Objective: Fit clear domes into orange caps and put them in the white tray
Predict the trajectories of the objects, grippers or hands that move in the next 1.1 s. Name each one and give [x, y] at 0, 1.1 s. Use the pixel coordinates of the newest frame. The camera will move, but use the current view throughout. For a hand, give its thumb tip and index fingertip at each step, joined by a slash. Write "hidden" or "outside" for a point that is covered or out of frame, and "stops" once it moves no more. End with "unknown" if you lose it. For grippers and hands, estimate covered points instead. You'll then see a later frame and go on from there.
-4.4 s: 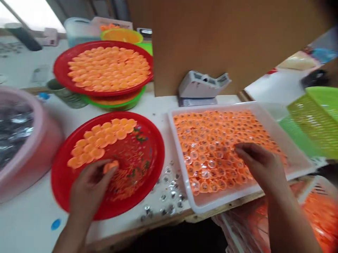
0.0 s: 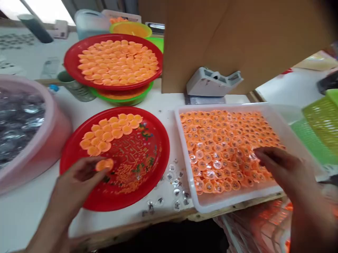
orange cap: [104, 165] [133, 171]
left hand: [111, 167]/[105, 162] [132, 177]/[131, 169]
right hand: [251, 156]/[248, 156] [163, 199]/[154, 204]

